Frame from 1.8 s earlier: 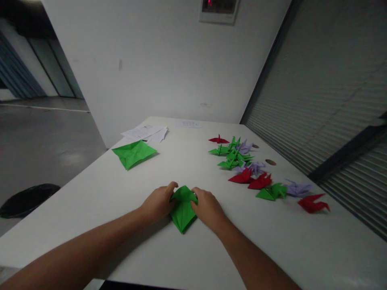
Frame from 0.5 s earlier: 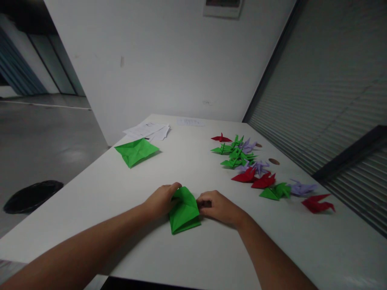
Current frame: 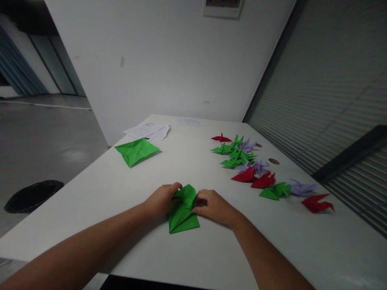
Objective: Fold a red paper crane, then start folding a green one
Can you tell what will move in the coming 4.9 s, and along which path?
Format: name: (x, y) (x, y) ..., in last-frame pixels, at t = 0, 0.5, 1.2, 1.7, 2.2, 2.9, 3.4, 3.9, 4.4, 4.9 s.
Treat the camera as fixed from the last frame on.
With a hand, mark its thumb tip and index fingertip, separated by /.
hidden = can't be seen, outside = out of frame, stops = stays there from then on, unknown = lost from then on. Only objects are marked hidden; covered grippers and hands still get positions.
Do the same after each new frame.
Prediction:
green origami paper: (183, 210) (184, 209) (184, 209) (184, 209) (183, 210) (185, 210) (189, 205) (190, 203) stops
left hand: (175, 200)/(182, 191) (176, 200)/(182, 193) (175, 200)/(182, 193) (175, 200)/(183, 192) (175, 200)/(182, 196) (175, 200)/(182, 192) (179, 201)/(179, 203) unknown
right hand: (193, 211)/(194, 209) (195, 214)/(195, 203) (199, 210)/(193, 209) (201, 207)/(199, 212) (193, 208)/(186, 201) (190, 207)/(192, 173) (194, 202)/(194, 174) (193, 200)/(191, 195) (191, 191)/(199, 199) (192, 180)/(195, 186)

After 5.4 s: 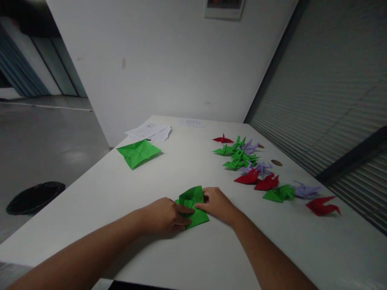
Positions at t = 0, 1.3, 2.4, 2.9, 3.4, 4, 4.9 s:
left hand: (183, 229)/(189, 229) (182, 232)/(189, 230) (178, 201)/(179, 189) (183, 204)/(183, 190) (182, 201)/(182, 193) (184, 202)/(182, 194) (178, 213)/(187, 213)
right hand: (196, 205)/(197, 204) (199, 191)/(205, 197) (195, 204)/(198, 207) (195, 204)/(198, 207) (194, 204)/(197, 208) (194, 205)/(196, 209) (196, 203)/(200, 207)

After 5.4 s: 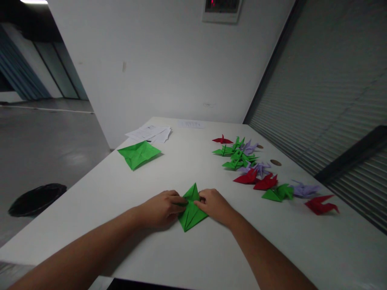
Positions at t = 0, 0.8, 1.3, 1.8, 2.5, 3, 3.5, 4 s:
left hand: (179, 214)/(189, 215) (180, 221)/(190, 213) (180, 226)/(190, 216) (180, 229)/(188, 219) (180, 228)/(186, 220) (182, 224)/(188, 214) (178, 218)/(186, 207) (176, 213)/(186, 200)
right hand: (196, 202)/(201, 207) (199, 196)/(202, 200) (193, 209)/(183, 197) (195, 208)/(190, 189) (198, 199)/(196, 183) (207, 198)/(196, 191) (204, 198)/(195, 193) (202, 192)/(199, 195)

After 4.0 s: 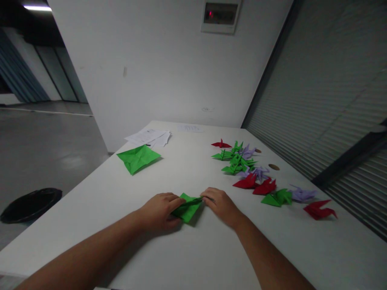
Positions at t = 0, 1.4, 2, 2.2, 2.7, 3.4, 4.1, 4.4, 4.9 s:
green origami paper: (189, 208) (189, 219) (191, 220) (190, 219) (190, 220) (187, 220) (190, 220) (188, 221) (186, 222)
left hand: (176, 219)/(186, 205) (183, 205)/(179, 196) (180, 216)/(191, 218) (179, 220)/(190, 209) (181, 239)/(189, 205) (176, 212)/(183, 203) (179, 212)/(184, 200) (178, 212)/(183, 202) (177, 213)/(181, 206)
right hand: (203, 198)/(200, 200) (191, 204)/(192, 199) (195, 209)/(190, 205) (198, 221)/(188, 212) (200, 237)/(188, 203) (197, 214)/(189, 202) (199, 213)/(195, 209) (195, 213)/(194, 209) (201, 223)/(189, 202)

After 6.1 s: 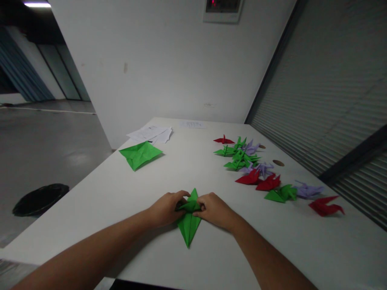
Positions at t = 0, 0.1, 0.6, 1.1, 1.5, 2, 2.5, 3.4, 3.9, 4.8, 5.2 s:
green origami paper: (190, 217) (190, 217) (196, 203) (197, 203) (199, 205) (201, 206) (201, 206) (193, 207) (191, 207) stops
left hand: (182, 214)/(192, 199) (182, 214)/(190, 198) (189, 228)/(200, 221) (188, 231)/(193, 226) (188, 233)/(194, 229) (188, 233)/(194, 229) (188, 232)/(196, 228) (184, 210)/(181, 215) (179, 201)/(183, 195) (179, 200)/(183, 200) (175, 199)/(184, 200)
right hand: (196, 215)/(199, 215) (195, 213)/(199, 214) (202, 203)/(205, 205) (201, 198)/(210, 205) (206, 188)/(208, 195) (209, 188)/(211, 193) (208, 190)/(213, 196) (200, 204)/(201, 208) (198, 206)/(200, 208) stops

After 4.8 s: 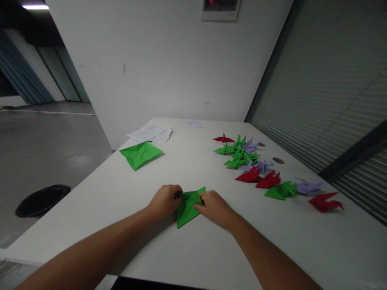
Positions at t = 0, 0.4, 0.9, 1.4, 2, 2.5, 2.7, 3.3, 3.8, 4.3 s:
green origami paper: (189, 206) (190, 206) (192, 205) (192, 201) (189, 204) (190, 204) (190, 201) (191, 209) (190, 213) (190, 216)
left hand: (179, 198)/(183, 198) (175, 198)/(184, 198) (181, 201)/(186, 201) (186, 193)/(186, 191) (186, 191)/(184, 197) (189, 195)/(183, 199) (188, 196)/(181, 198) (189, 203)/(181, 196) (190, 212)/(186, 195) (189, 215)/(187, 199)
right hand: (195, 205)/(198, 208) (195, 206)/(199, 208) (196, 204)/(198, 207) (194, 197)/(192, 197) (191, 199)/(190, 198) (192, 198)/(192, 197) (193, 195)/(196, 196) (192, 194)/(198, 179) (193, 191)/(197, 180) (199, 184)/(203, 179)

